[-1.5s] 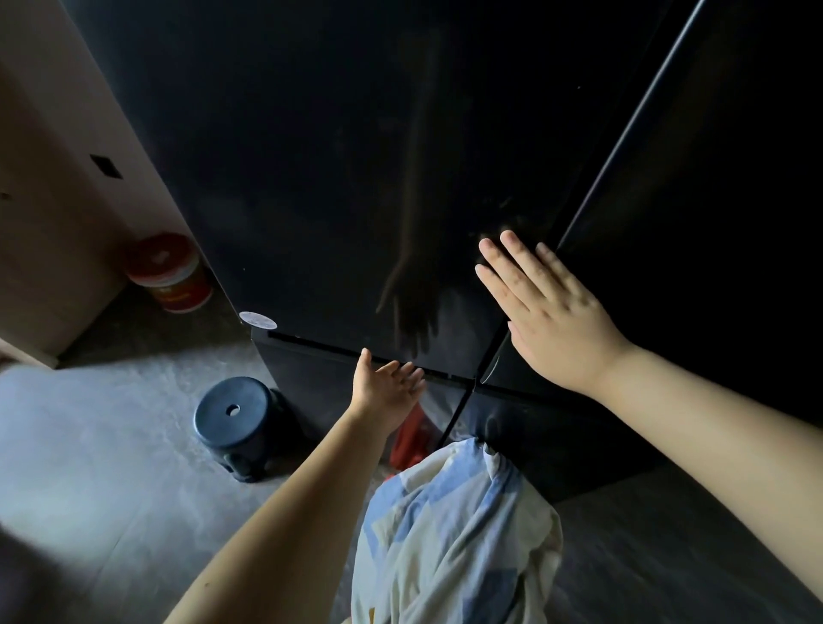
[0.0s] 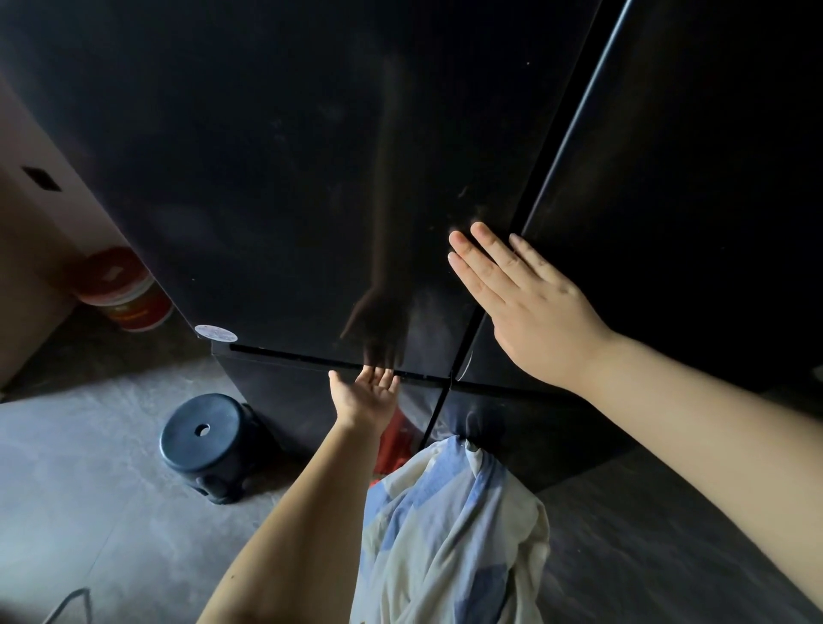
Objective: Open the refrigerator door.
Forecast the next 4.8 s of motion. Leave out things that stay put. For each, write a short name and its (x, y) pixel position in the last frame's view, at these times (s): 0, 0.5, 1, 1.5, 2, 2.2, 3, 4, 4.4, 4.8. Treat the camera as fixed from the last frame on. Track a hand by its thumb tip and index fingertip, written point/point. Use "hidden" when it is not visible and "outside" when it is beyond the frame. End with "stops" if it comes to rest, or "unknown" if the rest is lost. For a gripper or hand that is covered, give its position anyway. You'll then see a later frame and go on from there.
black refrigerator door: (328, 154) (337, 171) (326, 190) (305, 225) (281, 153) (321, 55) hidden hidden hidden hidden
left hand: (339, 366)/(380, 366) (338, 368)/(376, 372) (343, 366)/(380, 369) (330, 390)/(375, 390) (317, 391)/(364, 389) (326, 381)/(372, 380) (488, 226)/(469, 20) unknown
right hand: (494, 296)/(457, 243) (496, 297)/(458, 245) (488, 299)/(454, 243) (485, 338)/(444, 285) (475, 333)/(521, 227) (486, 278)/(560, 180) (475, 390)/(524, 258) (315, 594)/(158, 567) unknown

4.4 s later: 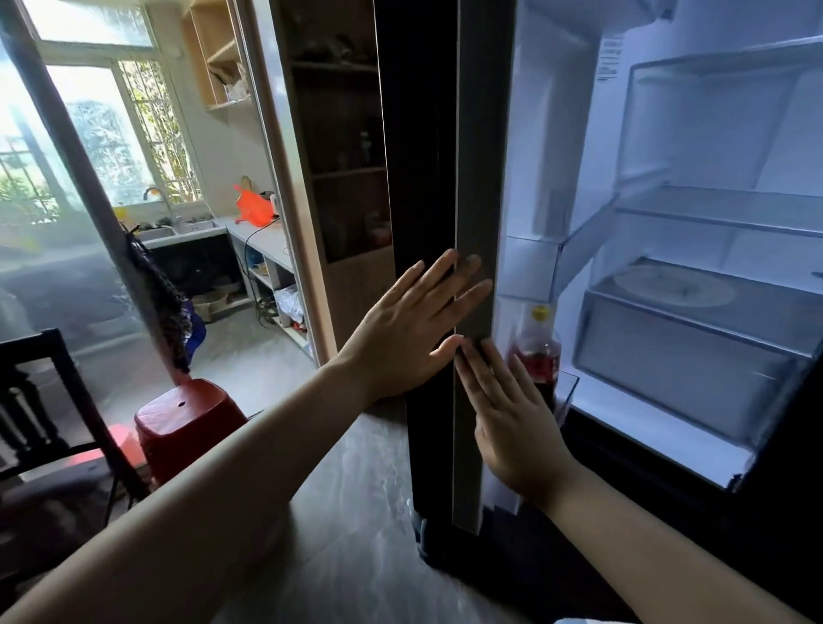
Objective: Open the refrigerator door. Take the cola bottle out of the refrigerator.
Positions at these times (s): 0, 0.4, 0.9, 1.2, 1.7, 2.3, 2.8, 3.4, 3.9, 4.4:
black refrigerator door: (489, 244) (438, 234) (414, 209) (427, 195) (434, 211) (440, 240) stops
cola bottle with red label: (536, 364) (536, 364) (536, 364) (536, 364) (536, 364) (536, 364) (488, 349) (485, 350) (462, 332) (391, 357)
yellow bottle cap: (540, 313) (540, 313) (540, 313) (540, 313) (540, 313) (540, 313) (490, 304) (489, 305) (471, 291) (386, 291)
left hand: (459, 329)/(478, 276) (376, 304)/(388, 257) (353, 275)/(350, 230) (363, 265)/(359, 220) (376, 276)/(372, 224) (432, 345)/(424, 298) (501, 359)/(480, 335) (505, 354)/(487, 331) (480, 333)/(463, 304) (412, 361)/(371, 329)
right hand: (482, 414)/(462, 356) (386, 370)/(376, 325) (366, 322)/(352, 275) (437, 270)/(428, 218) (442, 272)/(424, 223) (498, 323)/(492, 290) (504, 321)/(485, 291) (491, 322)/(487, 294) (471, 300)/(471, 279) (382, 301)/(380, 283)

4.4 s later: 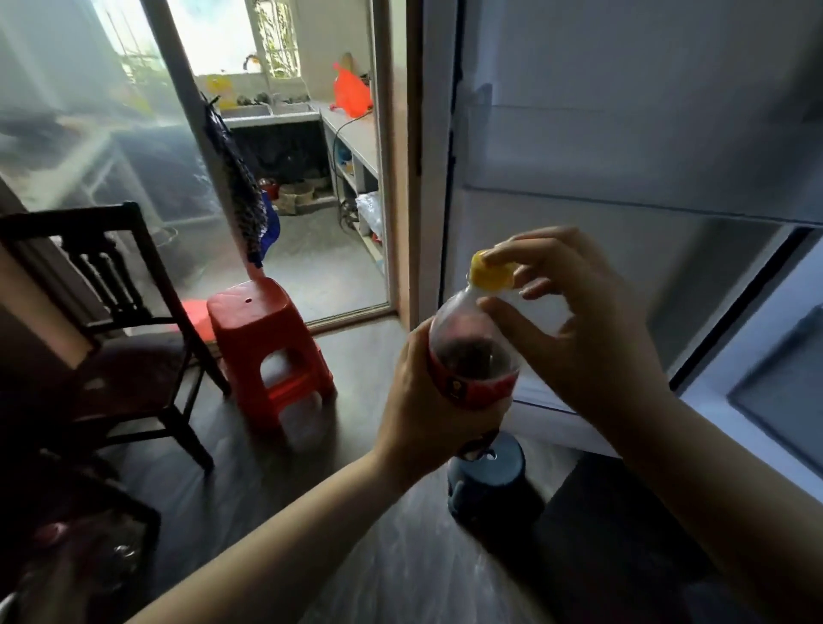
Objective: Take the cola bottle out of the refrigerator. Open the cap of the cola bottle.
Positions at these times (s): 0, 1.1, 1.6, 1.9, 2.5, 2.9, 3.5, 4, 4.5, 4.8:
cola bottle with red label: (472, 367) outside outside outside outside outside outside outside outside outside
left hand: (505, 394)/(451, 318) outside outside outside outside outside outside outside outside outside

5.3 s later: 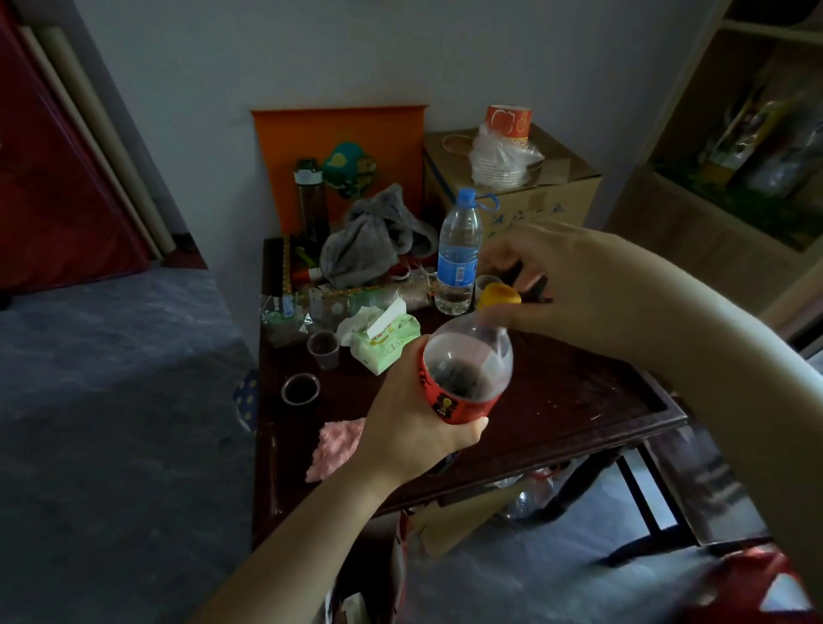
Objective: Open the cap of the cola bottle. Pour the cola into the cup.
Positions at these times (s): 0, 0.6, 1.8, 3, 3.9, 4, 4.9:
cola bottle with red label: (462, 380) (463, 373) (477, 391) (467, 414) (461, 417) stops
yellow bottle cap: (499, 299) (505, 296) (575, 311) (565, 329) (566, 336) stops
left hand: (487, 422)/(456, 343) (487, 415)/(457, 341) (500, 417)/(464, 374) (485, 435)/(449, 400) (478, 442)/(442, 403) stops
right hand: (474, 312)/(478, 267) (494, 307)/(476, 300) (574, 324)/(559, 309) (564, 340)/(553, 325) stops

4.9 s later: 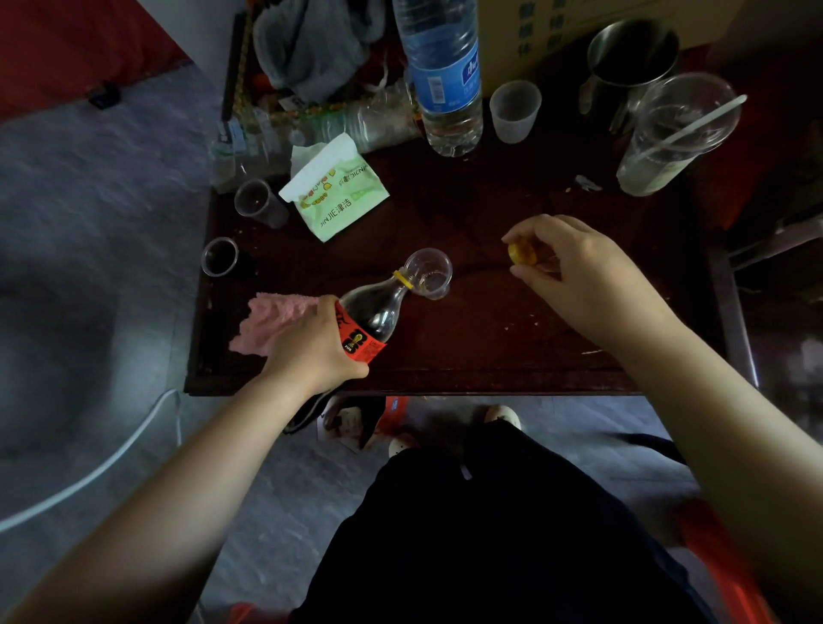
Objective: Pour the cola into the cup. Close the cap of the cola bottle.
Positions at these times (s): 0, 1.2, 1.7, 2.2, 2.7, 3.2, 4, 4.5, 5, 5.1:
cola bottle with red label: (359, 328) (351, 326) (350, 327) (345, 321) (332, 324) (275, 327) (232, 404) outside hidden hidden
yellow bottle cap: (522, 252) (518, 254) (512, 258) (479, 261) (402, 245) (268, 270) (135, 426) hidden hidden hidden
left hand: (366, 364)/(342, 310) (360, 362)/(335, 311) (359, 362)/(331, 308) (361, 353)/(332, 305) (353, 361)/(315, 304) (289, 370)/(262, 290) (240, 464)/(228, 350) outside unknown
right hand: (512, 269)/(506, 236) (506, 271)/(501, 241) (502, 274)/(497, 244) (468, 278)/(462, 247) (392, 266)/(392, 232) (266, 299)/(253, 250) (147, 447)/(106, 391) outside unknown

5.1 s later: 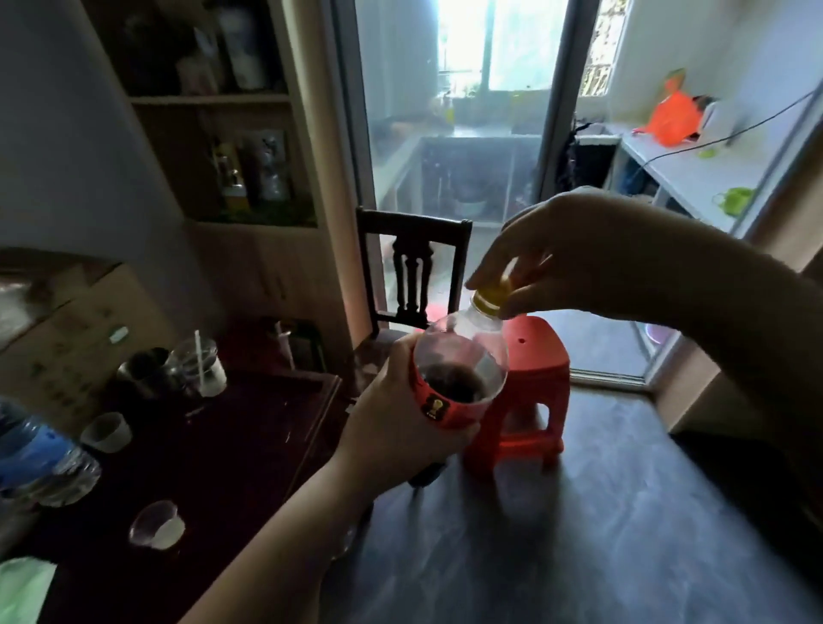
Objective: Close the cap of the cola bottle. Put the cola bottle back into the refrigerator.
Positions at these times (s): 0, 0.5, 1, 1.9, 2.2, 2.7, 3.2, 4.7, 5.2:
cola bottle with red label: (455, 381) (590, 468) outside hidden hidden hidden hidden hidden hidden
yellow bottle cap: (492, 293) (692, 383) outside hidden hidden hidden hidden hidden hidden
left hand: (487, 430)/(437, 335) (612, 540)/(584, 406) outside unknown
right hand: (485, 309)/(463, 298) (626, 382)/(710, 394) unknown

